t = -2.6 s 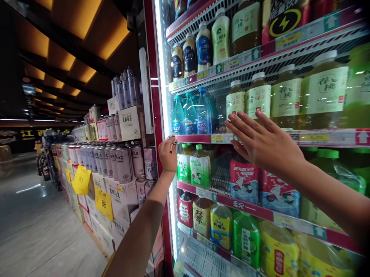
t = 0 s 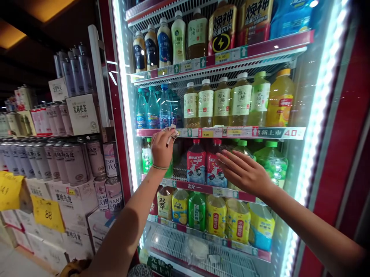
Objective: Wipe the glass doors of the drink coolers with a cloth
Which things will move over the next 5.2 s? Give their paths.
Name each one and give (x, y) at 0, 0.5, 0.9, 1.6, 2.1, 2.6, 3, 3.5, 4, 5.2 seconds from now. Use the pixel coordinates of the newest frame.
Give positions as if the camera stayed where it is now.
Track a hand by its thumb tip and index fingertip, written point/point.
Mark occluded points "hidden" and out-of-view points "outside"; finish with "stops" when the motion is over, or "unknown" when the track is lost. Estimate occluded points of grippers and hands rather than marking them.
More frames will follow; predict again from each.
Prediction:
crumpled white wiping cloth: (172, 132) (191, 142) (206, 145) (228, 144) (239, 135) (262, 136) (273, 132) (289, 150) (190, 142) (241, 146)
left hand: (177, 140)/(180, 135) (186, 144)/(192, 140) (203, 150)/(211, 147) (228, 151)/(239, 148) (239, 142)/(250, 137) (264, 148)/(280, 143) (275, 140)/(289, 133) (280, 155)/(285, 153) (190, 148)/(191, 146) (222, 157)/(233, 144)
right hand: (223, 172)/(214, 164) (223, 173)/(218, 170) (224, 176)/(222, 173) (242, 188)/(241, 183) (250, 186)/(249, 184) (287, 181)/(289, 182) (290, 184)/(298, 193) (341, 167)/(328, 159) (274, 173)/(266, 162) (245, 163)/(249, 147)

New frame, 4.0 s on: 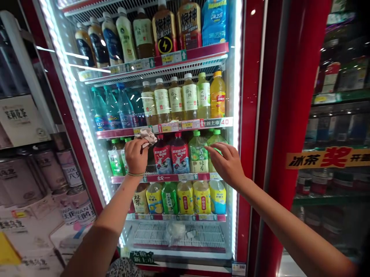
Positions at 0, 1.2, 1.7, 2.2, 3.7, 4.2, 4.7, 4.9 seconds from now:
crumpled white wiping cloth: (147, 138) (186, 136) (194, 142) (196, 136) (222, 146) (221, 145) (203, 142) (197, 154)
left hand: (148, 143)/(149, 141) (174, 147)/(179, 135) (161, 149)/(165, 140) (179, 157)/(178, 144) stops
right hand: (212, 153)/(204, 146) (190, 149)/(192, 136) (195, 142)/(187, 129) (200, 149)/(198, 135) (220, 156)/(222, 138) (215, 157)/(219, 140) (202, 154)/(207, 138) (195, 163)/(194, 146)

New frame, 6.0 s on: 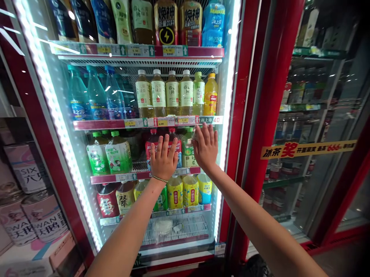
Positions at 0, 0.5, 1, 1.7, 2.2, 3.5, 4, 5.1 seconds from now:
crumpled white wiping cloth: (195, 137) (191, 142) (188, 153) (195, 142) (188, 148) (191, 151) (199, 149) (207, 147)
right hand: (194, 142)/(199, 127) (191, 149)/(193, 134) (189, 161)/(184, 149) (195, 146)/(197, 131) (190, 154)/(185, 141) (195, 159)/(188, 149) (199, 158)/(191, 149) (208, 152)/(207, 139)

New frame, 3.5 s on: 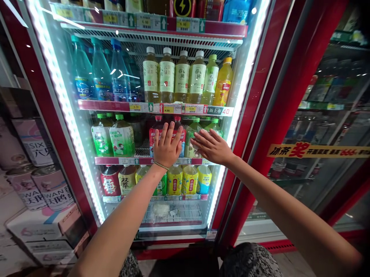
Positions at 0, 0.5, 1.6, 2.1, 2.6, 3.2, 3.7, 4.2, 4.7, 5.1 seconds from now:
crumpled white wiping cloth: (195, 142) (204, 141) (212, 139) (208, 132) (200, 132) (180, 137) (177, 129) (175, 131) (165, 142) (166, 145)
right hand: (198, 150)/(193, 139) (202, 150)/(195, 139) (212, 144)/(214, 130) (206, 140)/(207, 125) (197, 136)/(202, 120) (182, 146)/(180, 131) (176, 139)/(176, 123) (173, 138)/(175, 122) (172, 147)/(166, 136) (169, 152)/(161, 141)

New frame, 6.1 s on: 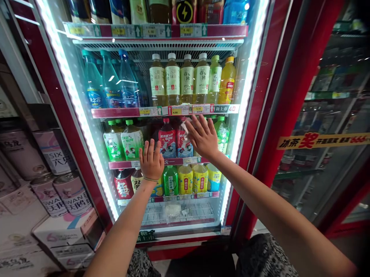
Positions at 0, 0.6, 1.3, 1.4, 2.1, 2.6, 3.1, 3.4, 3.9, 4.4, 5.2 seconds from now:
crumpled white wiping cloth: (186, 127) (173, 149) (186, 137) (182, 135) (194, 143) (212, 125) (191, 153) (207, 132) (210, 148) (229, 143) (212, 155)
right hand: (188, 139)/(186, 124) (180, 158)/(173, 147) (188, 147)/(185, 134) (185, 145)/(183, 130) (200, 147)/(191, 140) (211, 127)/(203, 127) (197, 162)/(187, 158) (205, 147)/(202, 135) (212, 154)/(206, 146) (231, 156)/(225, 145) (219, 163)/(209, 154)

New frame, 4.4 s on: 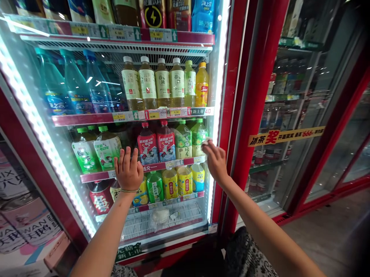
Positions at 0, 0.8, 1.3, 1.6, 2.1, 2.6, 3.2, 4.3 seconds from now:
crumpled white wiping cloth: (206, 145) (191, 157) (166, 141) (151, 136) (141, 127) (110, 139) (103, 132) (50, 131)
right hand: (209, 157)/(202, 147) (199, 165)/(188, 157) (169, 157)/(158, 150) (157, 152)/(144, 144) (147, 143)/(132, 133) (124, 148)/(102, 143) (115, 146)/(89, 139) (71, 144)/(36, 139)

